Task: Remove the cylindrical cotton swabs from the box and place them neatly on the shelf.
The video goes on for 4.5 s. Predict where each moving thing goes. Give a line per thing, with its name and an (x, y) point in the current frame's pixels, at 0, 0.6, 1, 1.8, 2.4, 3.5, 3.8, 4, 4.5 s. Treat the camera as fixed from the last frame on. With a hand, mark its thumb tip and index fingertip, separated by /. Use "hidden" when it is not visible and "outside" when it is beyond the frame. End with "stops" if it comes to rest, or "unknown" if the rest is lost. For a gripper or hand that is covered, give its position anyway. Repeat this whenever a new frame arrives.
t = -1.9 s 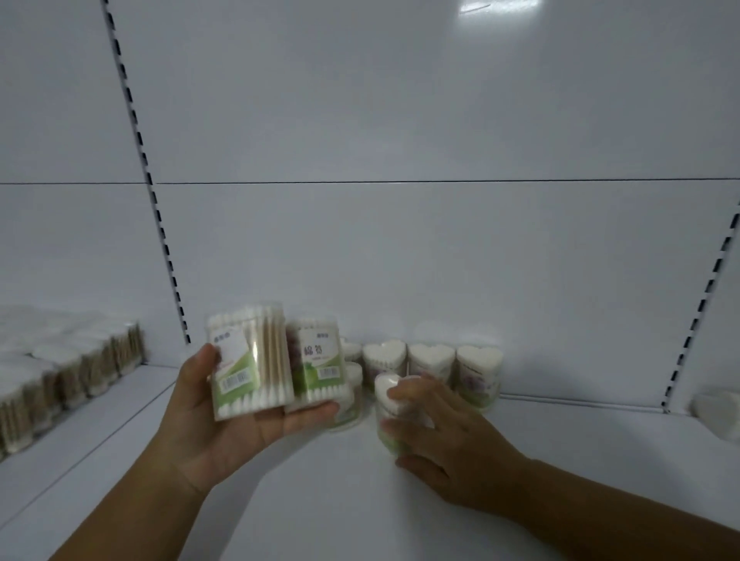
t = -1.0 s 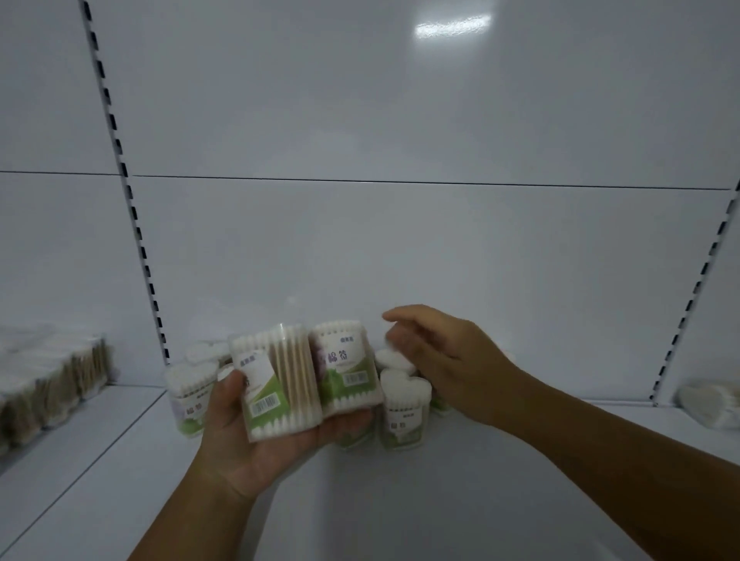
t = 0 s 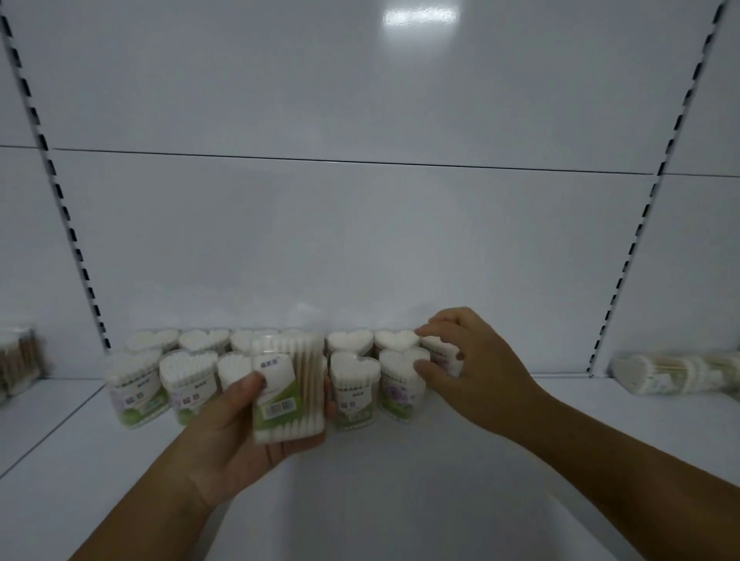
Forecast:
heart-shaped cotton swab tub: (289, 387) (468, 394) (455, 384) hidden hidden (429, 381) stops
heart-shaped cotton swab tub: hidden hidden hidden outside outside (737, 362) (658, 363) (615, 377) (158, 379)
heart-shaped cotton swab tub: hidden hidden hidden hidden hidden outside (699, 382) (660, 388) (256, 367)
heart-shaped cotton swab tub: (650, 374) (650, 374) (650, 374) (650, 374) (650, 374) (645, 368) (644, 366) (626, 369) (398, 434)
left hand: (294, 364)/(347, 363) (365, 392)/(382, 358) (383, 385)/(372, 369) outside outside outside/(719, 358) (707, 377)/(645, 357) (663, 400)/(607, 366) (147, 392)/(240, 347)
right hand: (413, 360)/(411, 334) (450, 406)/(450, 354) (452, 396)/(450, 352) outside outside outside (649, 377)/(626, 345) (629, 378)/(619, 350) (402, 461)/(399, 400)

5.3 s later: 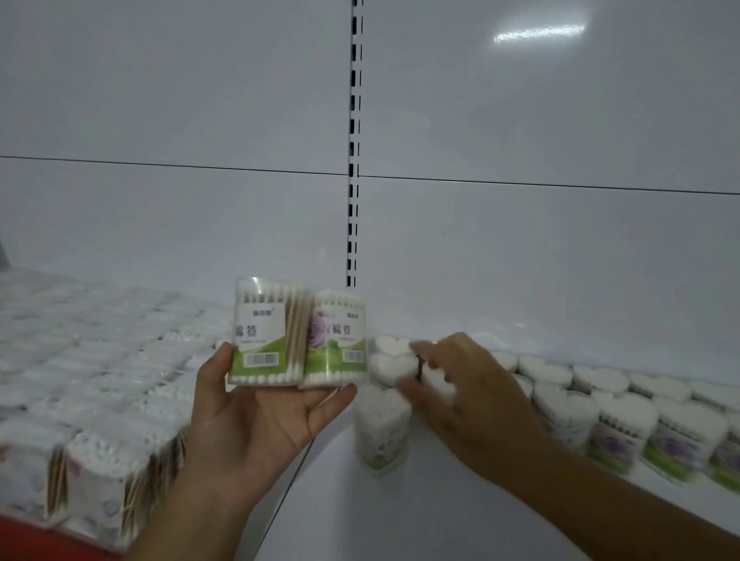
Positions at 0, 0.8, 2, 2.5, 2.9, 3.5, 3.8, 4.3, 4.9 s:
heart-shaped cotton swab tub: (269, 332) (356, 336) hidden hidden hidden hidden hidden hidden hidden
heart-shaped cotton swab tub: (336, 338) (444, 433) hidden hidden hidden hidden hidden hidden hidden
left hand: (268, 335)/(327, 314) (340, 359)/(384, 333) outside unknown
right hand: (389, 381)/(399, 340) (446, 442)/(450, 391) outside unknown

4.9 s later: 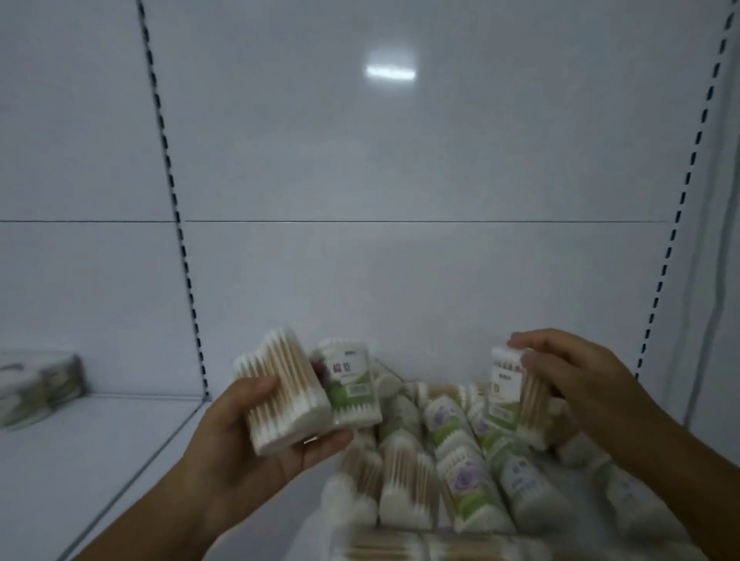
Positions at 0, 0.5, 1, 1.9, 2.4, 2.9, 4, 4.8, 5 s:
heart-shaped cotton swab tub: (282, 391) outside outside outside outside outside outside outside outside
heart-shaped cotton swab tub: (349, 383) outside outside outside outside outside outside outside outside
heart-shaped cotton swab tub: (519, 393) outside outside outside outside outside outside outside outside
right hand: (522, 349)/(509, 352) outside outside outside outside outside outside outside outside

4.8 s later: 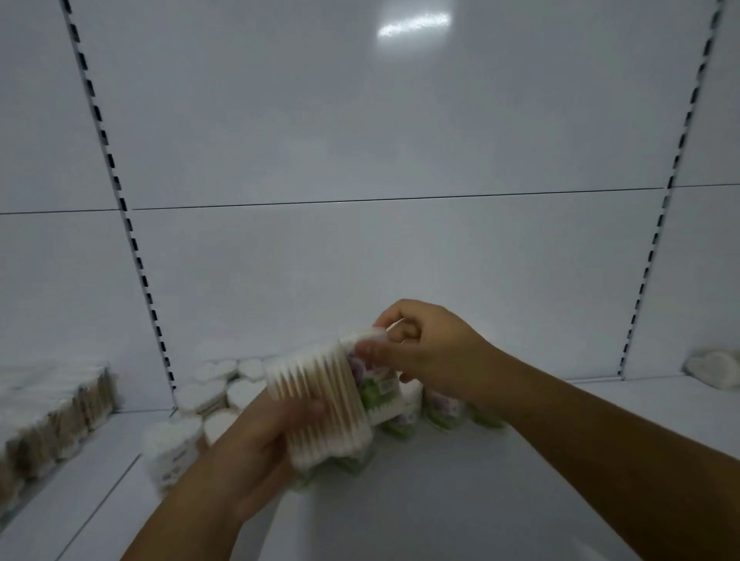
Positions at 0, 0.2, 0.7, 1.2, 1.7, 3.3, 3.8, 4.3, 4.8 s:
heart-shaped cotton swab tub: (320, 405) (319, 372) (362, 376) (500, 386) (460, 430) stops
heart-shaped cotton swab tub: (375, 376) (424, 367) (412, 429) stops
left hand: (322, 428)/(364, 381) (346, 387)/(360, 330) (360, 391)/(392, 371) (399, 380)/(403, 361) (456, 357)/(452, 334) outside unknown
right hand: (354, 346)/(367, 337) (438, 342)/(438, 331) (440, 401)/(430, 350) (484, 410)/(499, 350) (470, 480)/(480, 388) outside outside outside outside

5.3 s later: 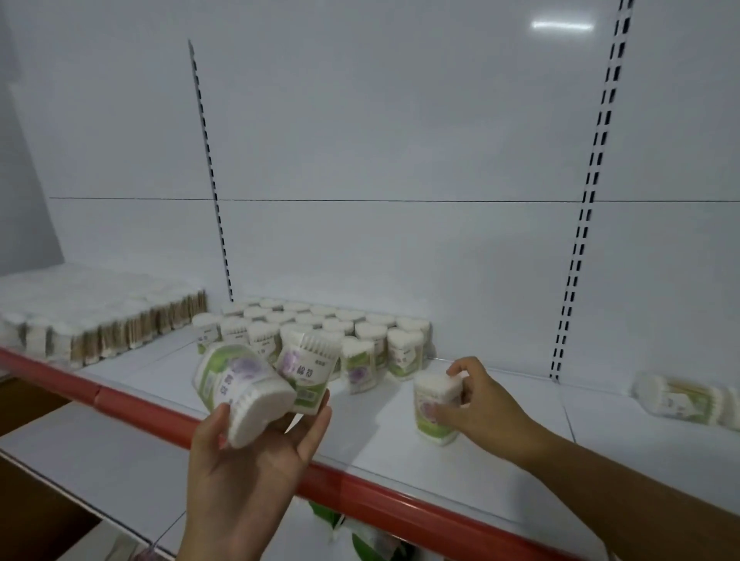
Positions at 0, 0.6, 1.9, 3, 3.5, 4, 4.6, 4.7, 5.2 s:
heart-shaped cotton swab tub: (360, 364) (360, 364) (347, 374) hidden hidden hidden hidden hidden hidden
heart-shaped cotton swab tub: (244, 392) (228, 335) (248, 329) (162, 317) (161, 341) (188, 341) stops
heart-shaped cotton swab tub: (306, 368) (280, 325) (306, 328) (241, 322) (222, 354) (222, 347) stops
heart-shaped cotton swab tub: (438, 406) (402, 367) stops
left hand: (238, 408)/(284, 362) (221, 335)/(261, 317) (267, 331)/(301, 325) (135, 332)/(187, 316) (169, 337)/(168, 314) (186, 316)/(198, 297) (564, 363)/(567, 320) (651, 416)/(649, 357) outside
right hand: (425, 410)/(442, 380) (380, 355)/(395, 336) (306, 383)/(339, 382) (211, 313)/(244, 298) (196, 358)/(216, 344) (225, 349)/(244, 336) (573, 462)/(578, 386) (702, 540)/(697, 446) outside

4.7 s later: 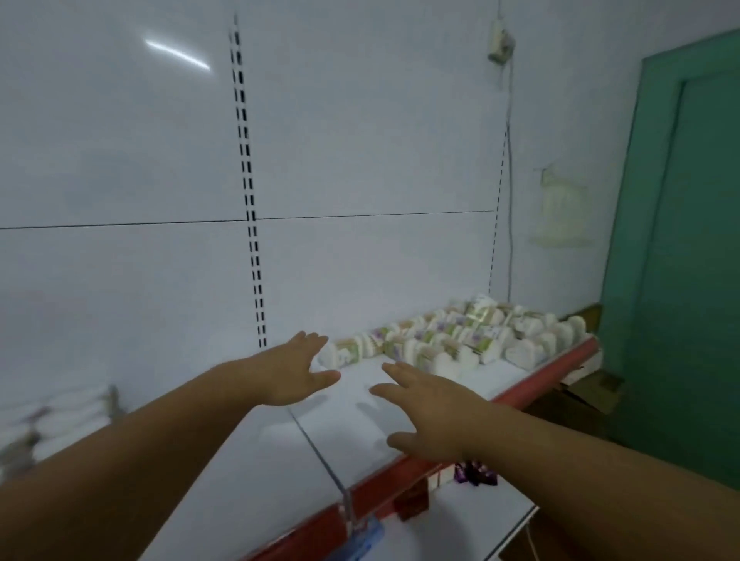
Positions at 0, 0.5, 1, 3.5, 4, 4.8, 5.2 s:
heart-shaped cotton swab tub: hidden (442, 357) (446, 352) hidden hidden hidden outside
heart-shaped cotton swab tub: hidden (464, 347) (459, 339) hidden hidden outside outside
left hand: (339, 370)/(326, 330) (413, 384)/(412, 347) (453, 370)/(444, 350) unknown
right hand: (383, 432)/(365, 376) (472, 384)/(467, 349) (463, 345)/(465, 342) outside outside outside outside

